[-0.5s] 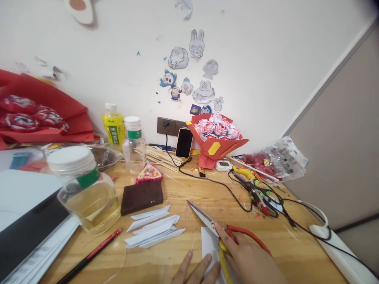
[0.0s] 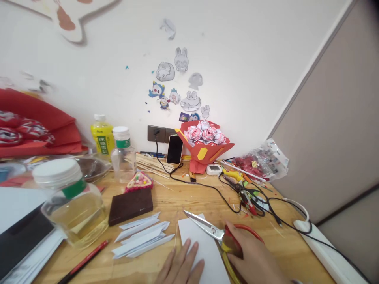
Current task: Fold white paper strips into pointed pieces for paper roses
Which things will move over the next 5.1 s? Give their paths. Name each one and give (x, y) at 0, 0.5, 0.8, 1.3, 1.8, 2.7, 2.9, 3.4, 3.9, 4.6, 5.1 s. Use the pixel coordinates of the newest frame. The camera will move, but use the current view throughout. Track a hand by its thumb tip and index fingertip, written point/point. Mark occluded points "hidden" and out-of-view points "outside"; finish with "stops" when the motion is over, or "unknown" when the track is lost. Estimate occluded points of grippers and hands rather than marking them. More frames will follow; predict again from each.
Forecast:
scissors with red and yellow handles: (221, 236) (221, 234) (220, 244) (218, 239) (219, 242) (221, 246) (218, 243) (219, 249) (216, 245) (217, 248) (215, 238)
flat white paper strip: hidden hidden (213, 274) (212, 269) (214, 272) (214, 274) (212, 273) (213, 276) (211, 273) (210, 275) (210, 266)
right hand: (235, 254)/(226, 222) (222, 244)/(222, 229) (225, 250)/(225, 247) (222, 245)/(222, 239) (224, 251)/(223, 245) (225, 254)/(224, 247) (222, 251)/(222, 245) (225, 257)/(223, 251) (222, 253)/(223, 252) (221, 254)/(221, 254) (220, 244)/(221, 245)

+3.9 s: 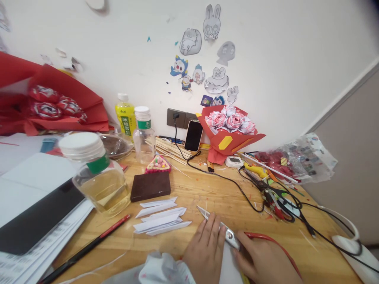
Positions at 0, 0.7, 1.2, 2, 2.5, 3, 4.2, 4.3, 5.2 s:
scissors with red and yellow handles: (232, 239) (233, 242) (232, 231) (232, 236) (230, 235) (234, 233) (228, 233) stops
flat white paper strip: (227, 267) (226, 267) (225, 259) (226, 262) (224, 261) (226, 259) (221, 259) stops
left hand: (223, 243)/(225, 226) (222, 245)/(225, 228) (235, 277)/(228, 218) (232, 264)/(227, 220) (225, 247)/(225, 221) (231, 253)/(229, 220) (233, 271)/(224, 220) (233, 270)/(225, 220) (236, 278)/(227, 219)
right hand: (239, 248)/(240, 248) (237, 249)/(238, 249) (237, 239)/(237, 240) (236, 242)/(237, 242) (236, 243)/(237, 244) (239, 242)/(239, 243) (234, 241)/(233, 237) stops

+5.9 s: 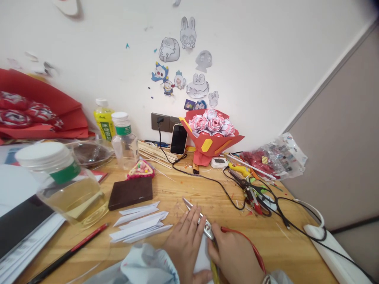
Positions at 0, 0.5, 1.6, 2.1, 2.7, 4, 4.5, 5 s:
scissors with red and yellow handles: (210, 231) (214, 233) (208, 230) (228, 224) (235, 224) stops
left hand: (213, 275)/(208, 218) (206, 242)/(211, 219) (209, 273)/(205, 217) (188, 214)/(190, 213) (180, 196)/(178, 196) (181, 194)/(182, 197) (177, 183)/(182, 181) unknown
right hand: (214, 236)/(216, 236) (218, 240)/(218, 240) (212, 235)/(212, 234) (228, 228)/(233, 229) (237, 228)/(239, 229) stops

